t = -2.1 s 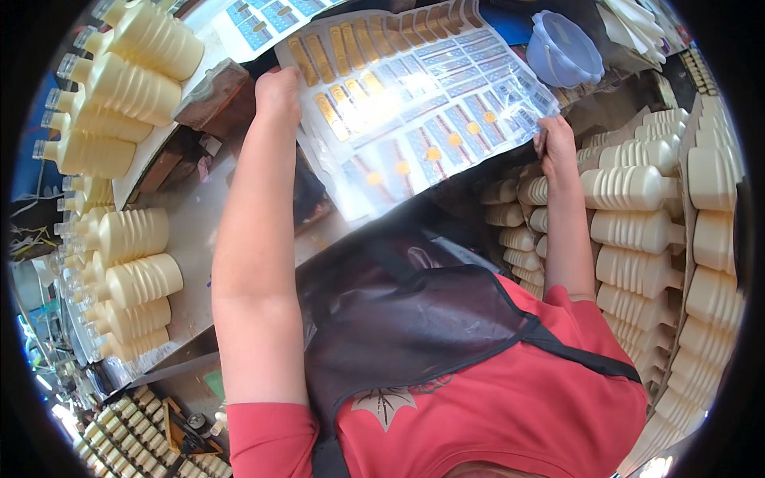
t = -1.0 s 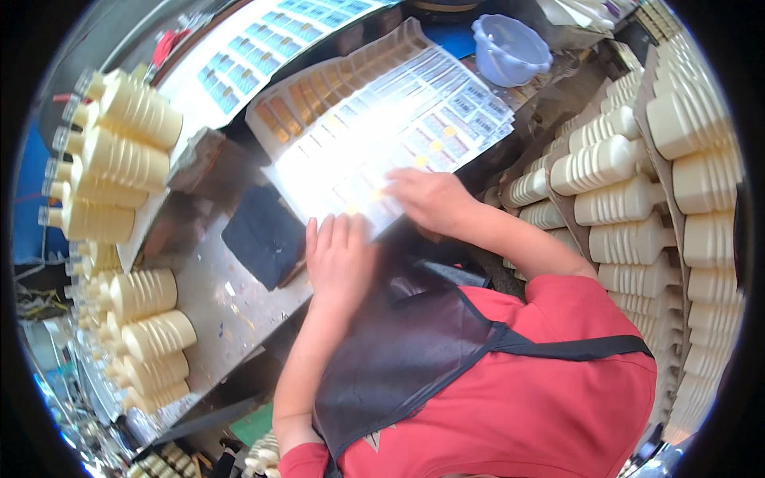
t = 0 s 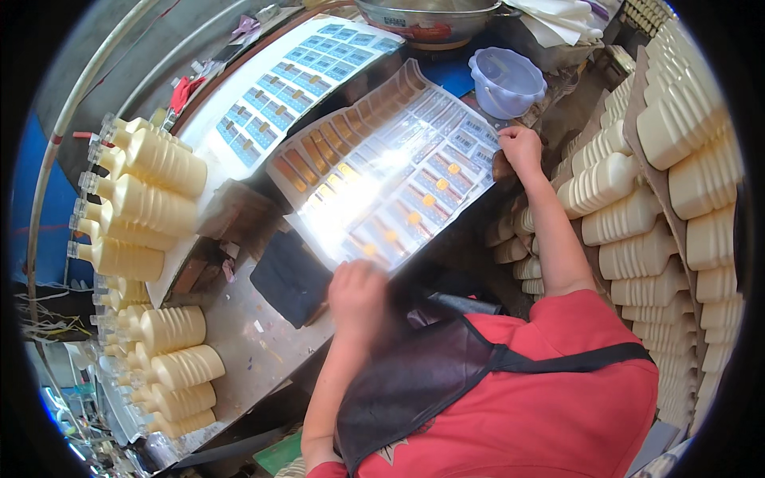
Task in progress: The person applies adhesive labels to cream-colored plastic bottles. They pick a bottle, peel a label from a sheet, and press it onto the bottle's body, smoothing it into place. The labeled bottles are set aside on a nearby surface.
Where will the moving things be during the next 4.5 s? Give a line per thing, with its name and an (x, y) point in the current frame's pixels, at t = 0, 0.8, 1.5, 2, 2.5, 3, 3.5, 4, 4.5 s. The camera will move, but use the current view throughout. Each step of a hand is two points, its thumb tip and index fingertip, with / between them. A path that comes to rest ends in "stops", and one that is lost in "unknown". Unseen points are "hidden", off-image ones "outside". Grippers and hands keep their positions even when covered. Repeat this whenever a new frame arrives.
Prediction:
cream ribbed plastic bottle: (185, 366) (185, 366) (186, 364) (253, 256) (271, 247) (267, 250) (263, 249) stops
flat brown scraper: (502, 166) (436, 189) (387, 232) (323, 268) (346, 251) (375, 251) (404, 250) (433, 250) (389, 231)
left hand: (382, 279)/(381, 274) (318, 294)/(314, 283) (157, 358)/(146, 365) (174, 236)/(176, 221) (272, 260)/(240, 249) (267, 258)/(235, 253) (269, 265)/(236, 256) (269, 271)/(233, 263) (277, 279)/(235, 264)
right hand: (503, 136)/(500, 133) (396, 159)/(388, 146) (337, 211)/(330, 203) (266, 270)/(259, 226) (295, 226)/(294, 205) (412, 274)/(395, 261) (410, 272)/(396, 264) (401, 224)/(392, 209) (356, 204)/(345, 192)

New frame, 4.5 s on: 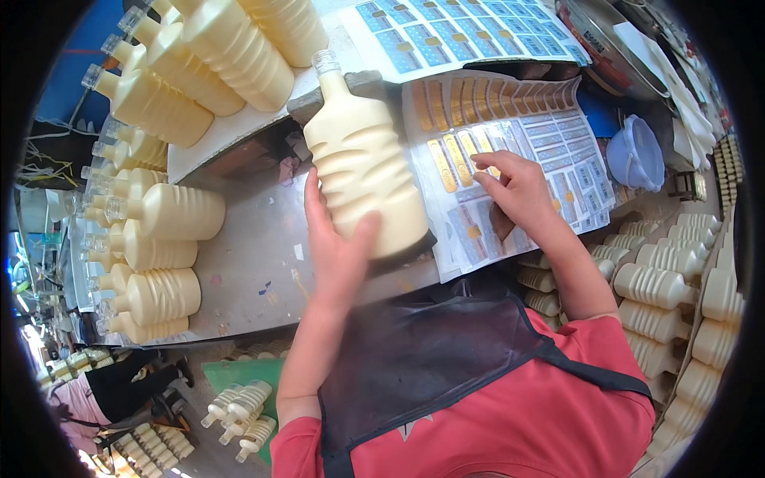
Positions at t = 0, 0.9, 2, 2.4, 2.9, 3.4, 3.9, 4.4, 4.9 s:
narrow silver label strip: (471, 194) (471, 194) (471, 194) (471, 194) (471, 194) (471, 194) (491, 189) (494, 196) (503, 198)
flat brown scraper: (501, 221) (485, 201) (486, 203) (497, 195) (509, 239) (510, 249) (505, 248) (501, 257) (510, 233)
left hand: (374, 214)/(316, 168) (452, 234)/(455, 225) (462, 232)/(459, 226) (458, 229)/(459, 228) (459, 248)/(466, 230) (456, 239)/(466, 216) (455, 213)/(457, 200) (460, 198)/(462, 193) (484, 222)/(480, 205)
right hand: (483, 176)/(477, 158) (456, 165)/(447, 153) (457, 164)/(450, 158) (470, 154)/(463, 140) (499, 196)/(495, 188) (503, 205)/(491, 191) (493, 204)/(484, 194) (487, 210)/(481, 212) (495, 180)/(484, 186)

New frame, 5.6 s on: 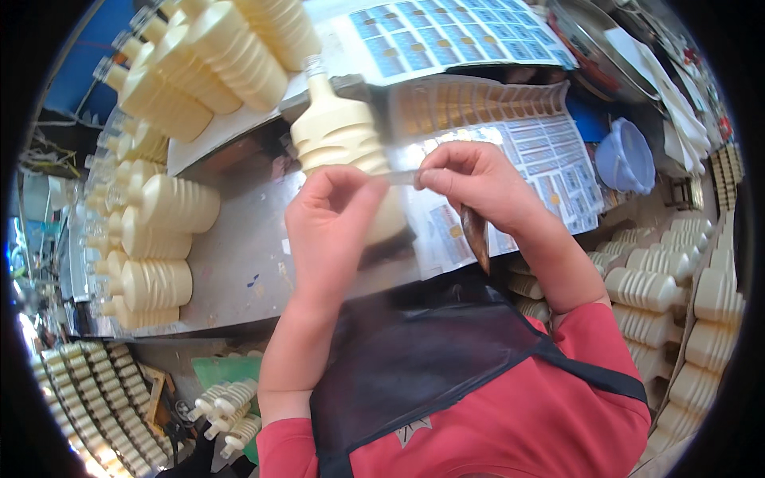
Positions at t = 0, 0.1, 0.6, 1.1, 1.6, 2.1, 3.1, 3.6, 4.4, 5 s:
cream ribbed plastic bottle: (344, 155) (344, 155) (344, 155) (343, 169) (342, 169) (345, 168) (349, 168) (351, 166) (348, 170) (347, 175)
narrow silver label strip: (396, 178) (359, 159) (327, 132) (334, 131) (335, 129) (341, 128) (343, 132) (341, 132) (332, 134) (341, 128)
flat brown scraper: (475, 234) (444, 215) (399, 174) (399, 174) (395, 176) (419, 155) (402, 179) (403, 181) (416, 201) (409, 177)
left hand: (375, 181)/(368, 182) (332, 163)/(329, 169) (286, 130)/(301, 133) (298, 127)/(312, 124) (302, 124)/(316, 119) (299, 126)/(313, 121) (308, 122)/(318, 120) (310, 128)/(314, 122) (334, 165)/(310, 136) (345, 153)/(304, 134)
right hand: (421, 182)/(418, 184) (387, 154)/(389, 157) (355, 116)/(363, 124) (355, 119)/(363, 122) (355, 119)/(362, 122) (379, 104)/(380, 103) (361, 112)/(353, 107) (360, 111)/(352, 110) (382, 126)/(368, 118) (364, 118)/(369, 105)

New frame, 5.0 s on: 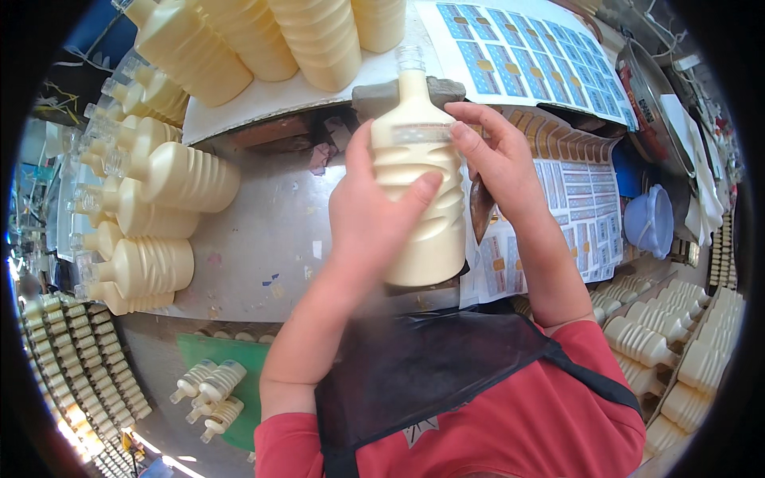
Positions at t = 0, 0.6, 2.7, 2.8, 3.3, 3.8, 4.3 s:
flat brown scraper: (480, 208) (473, 213) (470, 215) (469, 214) (474, 211) (473, 212) (464, 145)
left hand: (429, 170)/(372, 128) (377, 122)/(388, 123) (375, 129)/(376, 117) (378, 128)/(379, 118) (385, 127)/(387, 119) stops
right hand: (453, 132)/(450, 114) (442, 132)/(434, 117) (436, 132)/(429, 122) (435, 132)/(429, 122) (441, 129)/(429, 119) (443, 128)/(429, 117) (481, 123)/(470, 103)

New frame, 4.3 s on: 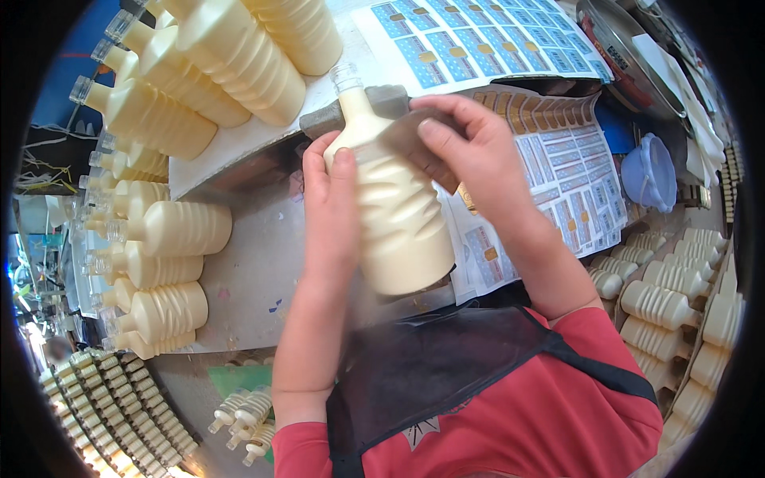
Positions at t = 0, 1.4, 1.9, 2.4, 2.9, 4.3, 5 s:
cream ribbed plastic bottle: (391, 201) (389, 201) (389, 235) (390, 208) stops
flat brown scraper: (421, 146) (420, 108) (318, 112) (427, 103) (438, 205) (448, 191) (448, 217)
left hand: (336, 149)/(343, 135) (318, 148)/(351, 134) (293, 157)/(353, 125) (294, 149)/(359, 131) (346, 145)/(355, 139) (325, 155)/(349, 142) (352, 153)/(341, 141)
right hand: (432, 120)/(418, 102) (432, 105)/(434, 77) (340, 130)/(332, 87) (434, 80)/(420, 63) (378, 160)/(399, 132) (411, 128)/(386, 131) (397, 141)/(377, 134)

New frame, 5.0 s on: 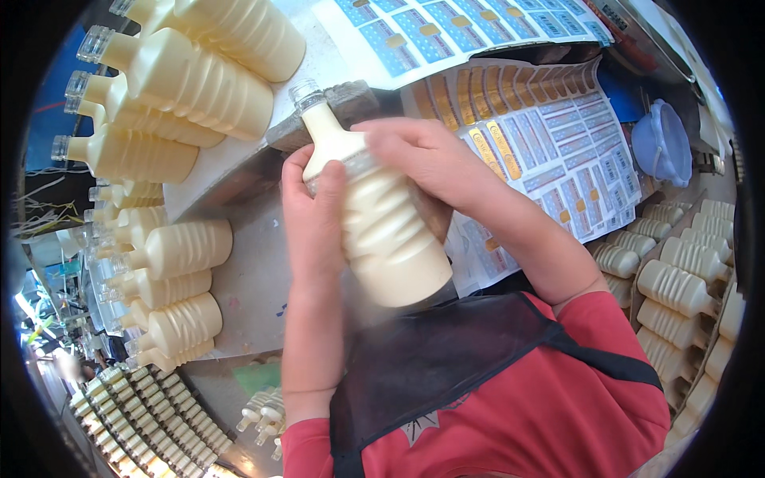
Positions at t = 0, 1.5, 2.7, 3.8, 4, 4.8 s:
narrow silver label strip: (356, 165) (358, 164) (358, 168) (360, 167) (364, 164) (376, 151)
flat brown scraper: (435, 215) (454, 235) (436, 202) (434, 212) (439, 207) (415, 213)
left hand: (324, 160)/(319, 145) (335, 155)/(314, 139) (304, 169)/(325, 148) (321, 171)/(338, 145) (307, 171)/(333, 144) (393, 205)/(337, 139)
right hand: (368, 141)/(351, 133) (402, 180)/(369, 131) (379, 138)/(360, 132) (372, 161)/(377, 129) (379, 155)/(382, 124) (331, 171)/(379, 143)

